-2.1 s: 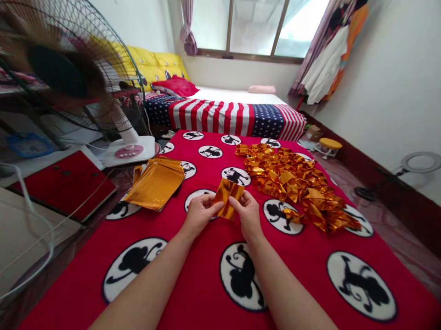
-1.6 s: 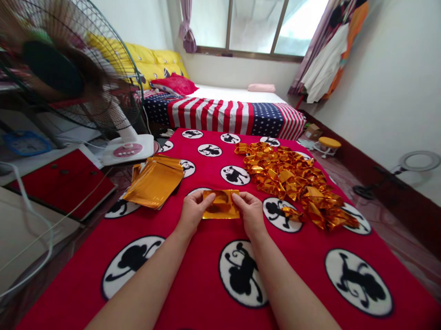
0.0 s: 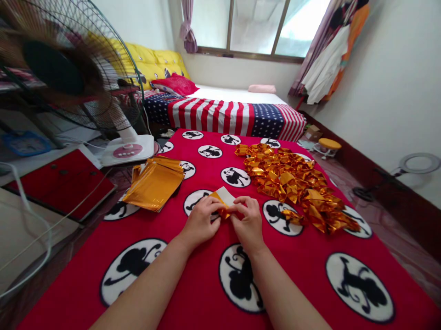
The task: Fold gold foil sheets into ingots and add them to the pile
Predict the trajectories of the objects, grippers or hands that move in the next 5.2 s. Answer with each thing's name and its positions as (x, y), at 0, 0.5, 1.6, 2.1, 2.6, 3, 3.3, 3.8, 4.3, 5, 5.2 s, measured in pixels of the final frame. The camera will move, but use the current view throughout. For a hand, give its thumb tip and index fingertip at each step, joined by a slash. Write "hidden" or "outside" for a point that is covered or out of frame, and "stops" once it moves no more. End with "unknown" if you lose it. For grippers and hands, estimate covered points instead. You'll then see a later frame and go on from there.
left hand: (218, 216)/(228, 210) (220, 217)/(225, 218) (217, 219)/(218, 223) (217, 220)/(217, 223) (215, 221)/(218, 224) (216, 221)/(219, 223) (219, 220)/(220, 220) stops
right hand: (233, 210)/(227, 211) (227, 219)/(223, 219) (228, 221)/(228, 225) (229, 223)/(229, 225) (233, 225)/(229, 227) (230, 223)/(230, 225) (230, 223)/(230, 225) (231, 223)/(230, 225) (230, 224)/(230, 225) (228, 222)/(229, 225) (227, 222)/(229, 226)

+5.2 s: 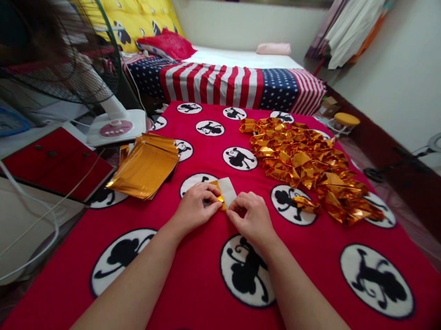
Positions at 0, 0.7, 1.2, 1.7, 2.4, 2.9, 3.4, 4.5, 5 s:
left hand: (220, 202)/(220, 208) (221, 203)/(219, 207) (220, 202)/(220, 207) (219, 202)/(216, 205) (220, 201)/(217, 202) (225, 207)/(218, 204) (214, 201)/(219, 203) (219, 203)/(218, 203) (217, 195)/(214, 200)
right hand: (230, 210)/(232, 215) (230, 209)/(233, 216) (231, 210)/(233, 216) (231, 210)/(233, 216) (229, 210)/(223, 206) (229, 209)/(223, 204) (232, 211)/(223, 205) (230, 209)/(231, 206) (230, 210)/(231, 205)

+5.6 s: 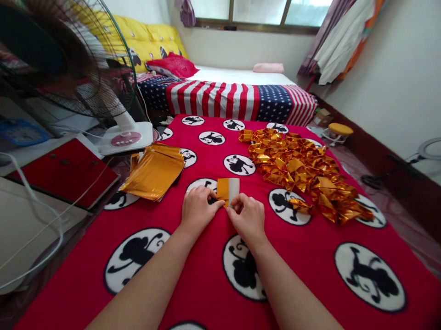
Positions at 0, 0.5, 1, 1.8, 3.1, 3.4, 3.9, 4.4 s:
left hand: (221, 200)/(215, 199) (223, 197)/(224, 196) stops
right hand: (230, 207)/(232, 207) (242, 206)/(237, 198) (243, 209)/(235, 195) (244, 213)/(231, 203) (238, 211)/(238, 214) (237, 213)/(238, 213) (239, 209)/(237, 213) (235, 206)/(235, 207)

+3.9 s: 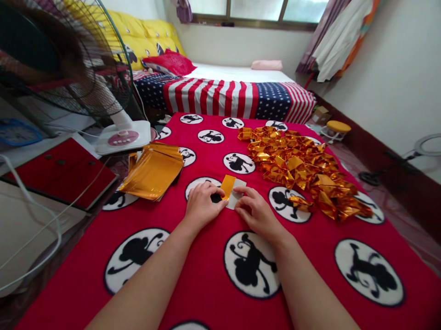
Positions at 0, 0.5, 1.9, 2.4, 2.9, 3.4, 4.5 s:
right hand: (240, 208)/(238, 212) (235, 204)/(235, 205) (233, 196)/(231, 198) (235, 198)/(232, 194) (235, 199)/(233, 194) (233, 198)/(233, 199) (233, 197)/(233, 201)

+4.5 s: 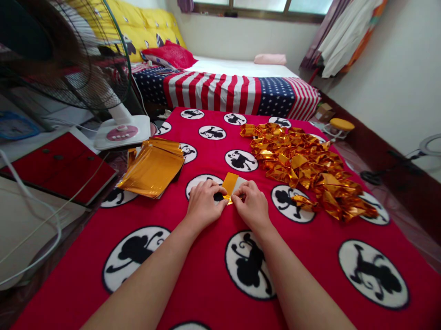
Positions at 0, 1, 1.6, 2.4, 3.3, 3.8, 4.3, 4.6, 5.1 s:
gold foil sheet with white backing: (232, 186) (232, 185) (233, 185) (235, 187) (233, 183) (239, 166) (239, 170) (236, 173) (230, 171)
left hand: (227, 200)/(226, 195) (229, 198)/(228, 199) (230, 199)/(228, 198) (229, 201)/(228, 199) (222, 192)/(223, 176) (243, 182)/(235, 178) (243, 183)/(237, 187) (246, 188)/(238, 188) (241, 182)/(235, 187)
right hand: (235, 195)/(235, 199) (236, 195)/(235, 198) (236, 192)/(238, 195) (251, 191)/(248, 189) (249, 186)/(250, 178) (242, 182)/(242, 186) (244, 183)/(248, 195) (243, 185)/(248, 196) (237, 187)/(239, 195)

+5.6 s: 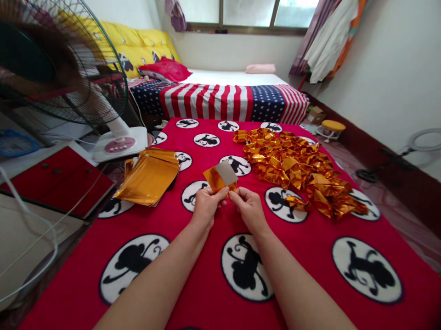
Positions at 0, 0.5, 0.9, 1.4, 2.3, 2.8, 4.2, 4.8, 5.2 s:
gold foil sheet with white backing: (220, 177) (225, 175) (222, 175) (228, 206) (222, 208) (220, 208) (224, 200) (223, 196) (222, 196)
left hand: (234, 187)/(227, 195) (228, 182)/(226, 191) (230, 183)/(226, 185) (223, 204)/(222, 194) (220, 199)/(227, 199) (213, 220)/(224, 209) (211, 198)/(219, 204) (216, 193)/(220, 189) (218, 194)/(223, 188)
right hand: (230, 191)/(237, 204) (232, 190)/(236, 203) (229, 191)/(231, 202) (233, 192)/(234, 191) (234, 210)/(227, 205) (229, 216)/(225, 214) (242, 197)/(233, 198) (235, 203)/(229, 205) (235, 203)/(229, 207)

